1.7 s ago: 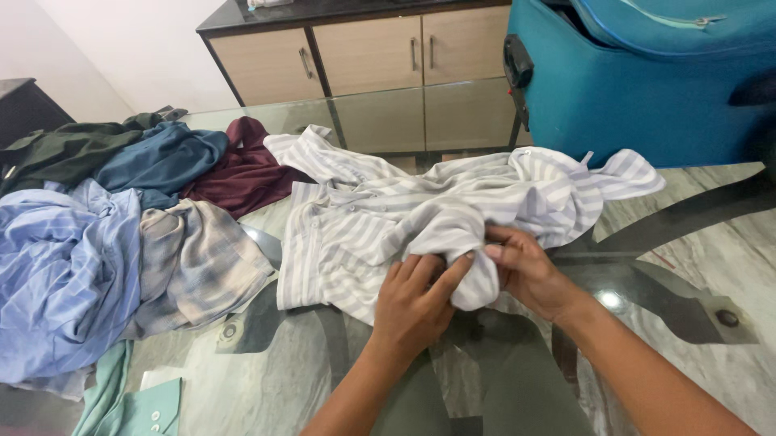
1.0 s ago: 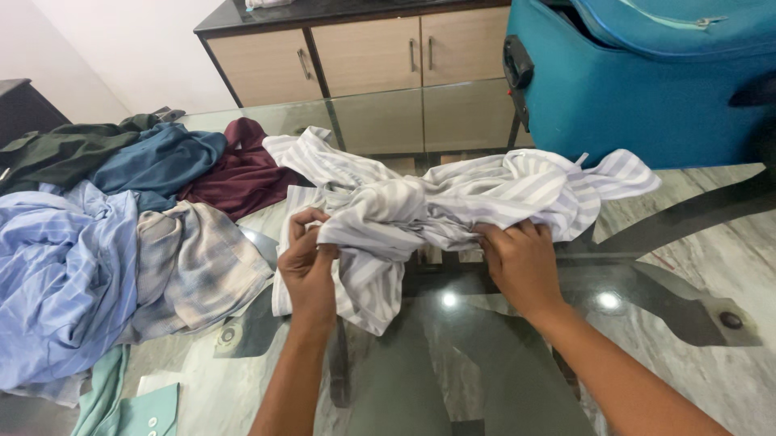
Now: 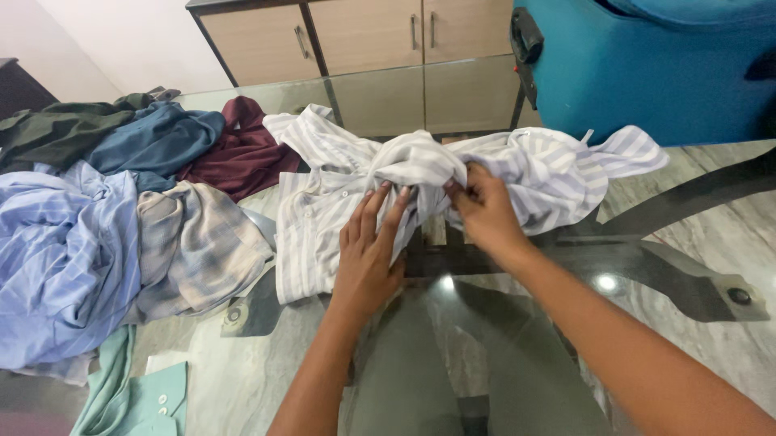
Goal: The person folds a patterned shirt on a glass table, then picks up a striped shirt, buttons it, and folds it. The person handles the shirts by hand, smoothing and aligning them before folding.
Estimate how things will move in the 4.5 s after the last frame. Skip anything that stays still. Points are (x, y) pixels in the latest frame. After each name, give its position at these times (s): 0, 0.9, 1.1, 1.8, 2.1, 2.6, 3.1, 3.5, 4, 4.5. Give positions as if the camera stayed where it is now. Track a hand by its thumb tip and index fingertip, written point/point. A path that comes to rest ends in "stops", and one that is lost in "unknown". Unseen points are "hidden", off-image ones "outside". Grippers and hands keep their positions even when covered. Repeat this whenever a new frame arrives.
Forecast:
grey and white striped shirt: (436, 188) (434, 211) (430, 216) (450, 238) (453, 264) (461, 271) (457, 262) (471, 252) (459, 263) (428, 232)
left hand: (397, 259)/(403, 190) (338, 216)/(346, 178) (338, 217)/(343, 181) (318, 286)/(354, 266) (327, 224)/(333, 200) (346, 244)/(346, 194) (331, 231)/(331, 222) (325, 239)/(331, 226) (336, 253)/(281, 212) (280, 218)/(261, 193)
right hand: (445, 187)/(445, 190) (482, 259)/(471, 228) (436, 384)/(424, 358) (545, 314)/(547, 295) (472, 241)/(493, 239) (373, 241)/(369, 228) (468, 172)/(452, 158) (647, 117)/(640, 107) (512, 212)/(498, 200) (454, 194)/(444, 175)

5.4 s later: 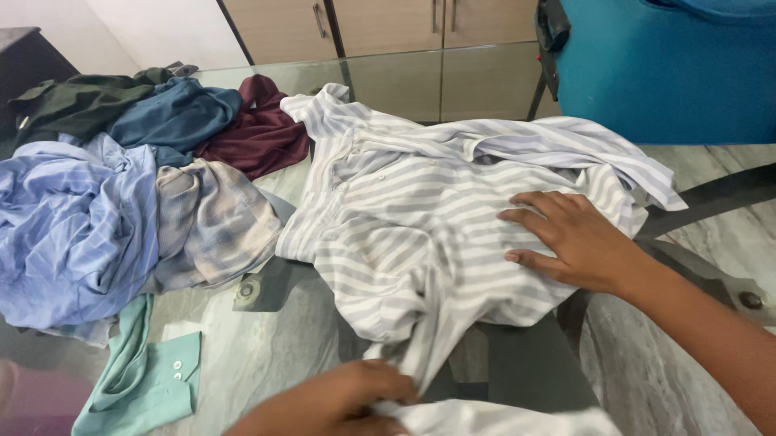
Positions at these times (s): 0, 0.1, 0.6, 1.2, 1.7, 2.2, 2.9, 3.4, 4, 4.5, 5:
grey and white striped shirt: (455, 218) (455, 234) (465, 272) (458, 257) (474, 255) (458, 259) (463, 271) (462, 278) (469, 275) (468, 283) (466, 269)
left hand: (385, 435)/(400, 412) (291, 435)/(310, 412) (326, 339)/(331, 334) (429, 188)/(429, 170) (438, 197)/(441, 177) (353, 205)/(332, 177) (328, 198)/(310, 190) (312, 214)/(305, 187) (361, 183)/(364, 166) (364, 209)/(348, 203) (347, 213)/(338, 214)
right hand: (509, 259)/(504, 219) (520, 267)/(516, 238) (535, 230)/(540, 228) (535, 214)/(573, 184) (634, 169)/(627, 154) (473, 251)/(478, 230) (513, 271)/(544, 252) (602, 275)/(620, 278) (531, 218)/(529, 196) (562, 243)/(558, 193) (581, 184)/(578, 168)

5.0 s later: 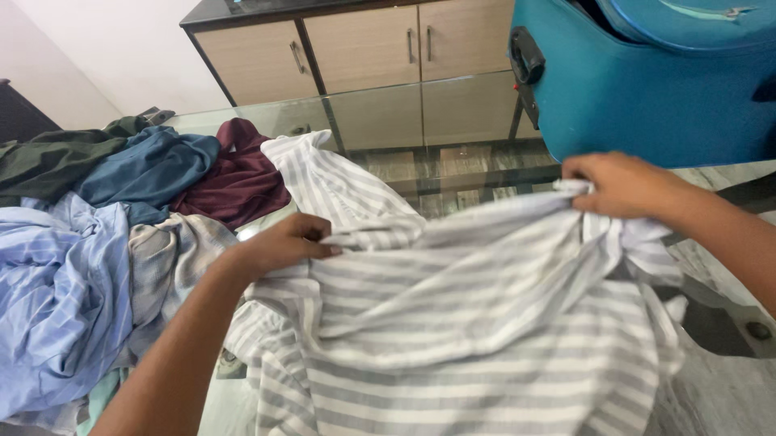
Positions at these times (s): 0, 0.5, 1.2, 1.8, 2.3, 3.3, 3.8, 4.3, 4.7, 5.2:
grey and white striped shirt: (461, 303) (406, 280) (420, 305) (469, 301) (457, 330) (462, 292) (469, 295) (469, 289) (471, 302) (475, 302)
left hand: (334, 251)/(325, 252) (245, 196)/(233, 168) (271, 300)/(243, 283) (281, 309)/(257, 296) (288, 313)/(257, 293) (265, 261)/(256, 243) (281, 266)/(279, 258) (254, 263)/(249, 246) (266, 264)/(254, 245) (312, 292)/(310, 255)
right hand: (572, 208)/(568, 190) (509, 167)/(528, 146) (604, 227)/(608, 230) unknown

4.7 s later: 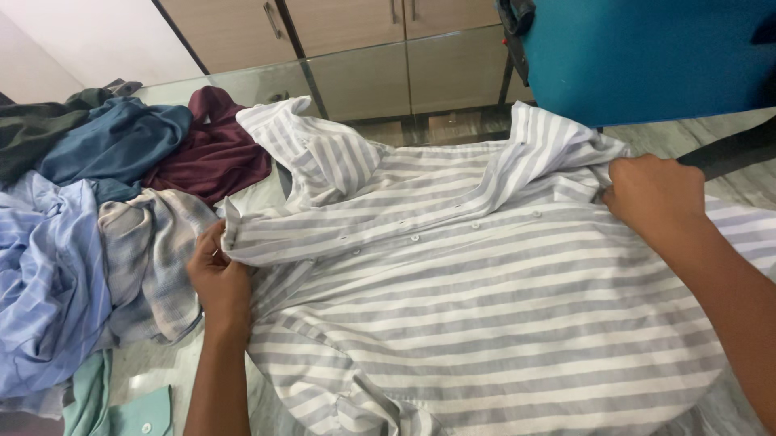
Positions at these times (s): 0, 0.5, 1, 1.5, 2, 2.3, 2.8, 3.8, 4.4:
grey and white striped shirt: (467, 266) (471, 267) (472, 257) (476, 268) (474, 266) (462, 264) (421, 225) (391, 240) (408, 246)
left hand: (248, 236)/(234, 217) (300, 263)/(295, 224) (271, 251)/(251, 249) (274, 277)/(258, 266) (292, 210)/(272, 222) (324, 197)/(312, 179) (237, 95)/(214, 83) (155, 266)/(144, 260) (400, 258)/(396, 218)
right hand: (608, 195)/(623, 193) (480, 206)/(466, 186) (598, 130)/(586, 124) (693, 173)/(707, 177) (547, 141)/(538, 133) (511, 155)/(515, 140) (485, 79)/(484, 51) (573, 245)/(580, 239) (584, 181)/(604, 175)

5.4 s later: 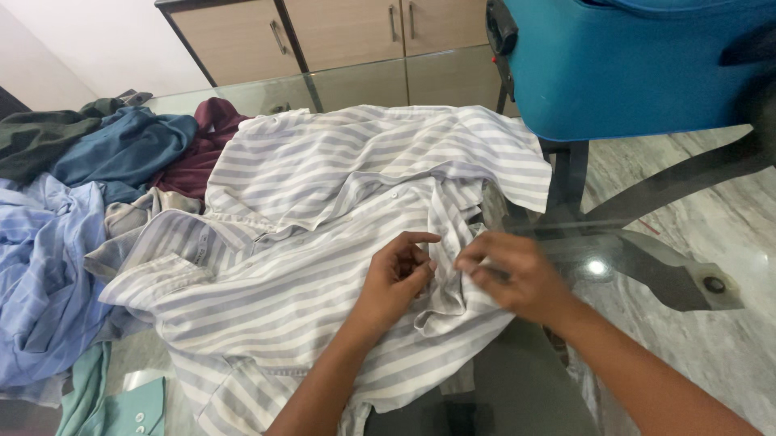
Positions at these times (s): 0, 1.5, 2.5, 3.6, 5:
grey and white striped shirt: (346, 248) (357, 249) (379, 258) (402, 255) (410, 266)
left hand: (440, 265)/(442, 237) (420, 310)/(409, 306) (459, 338)/(446, 331) (379, 250)/(388, 230) (289, 264)/(281, 231)
right hand: (464, 278)/(460, 267) (628, 260)/(650, 260) (580, 197)/(585, 191) (641, 271)/(660, 228) (437, 245)/(429, 223)

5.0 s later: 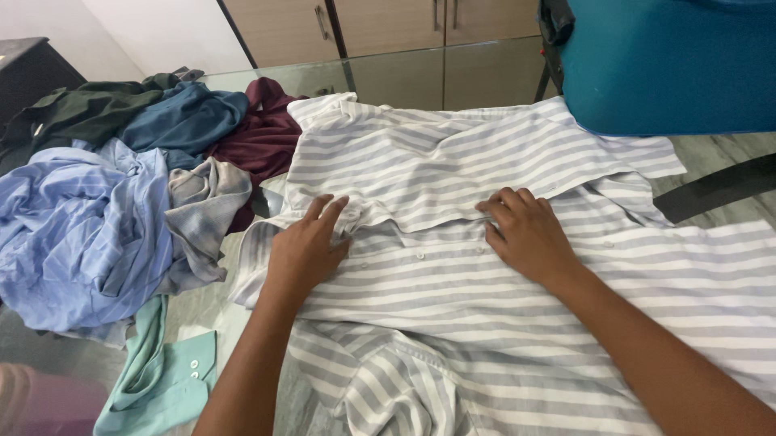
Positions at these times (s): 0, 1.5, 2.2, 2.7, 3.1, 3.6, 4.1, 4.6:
grey and white striped shirt: (461, 248) (485, 253) (466, 260) (480, 261) (492, 251) (474, 254) (465, 273) (458, 268)
left hand: (344, 237)/(338, 205) (257, 240)/(267, 235) (354, 288)/(341, 270) (323, 251)/(299, 248) (316, 220)/(292, 216) (361, 382)/(329, 387) (230, 429)/(199, 434) (317, 181)/(288, 150)
right hand: (487, 230)/(481, 208) (656, 198)/(686, 172) (488, 258)/(473, 240) (571, 288)/(585, 254) (677, 236)/(695, 213) (524, 301)/(516, 278) (529, 326)/(527, 311) (516, 152)/(514, 132)

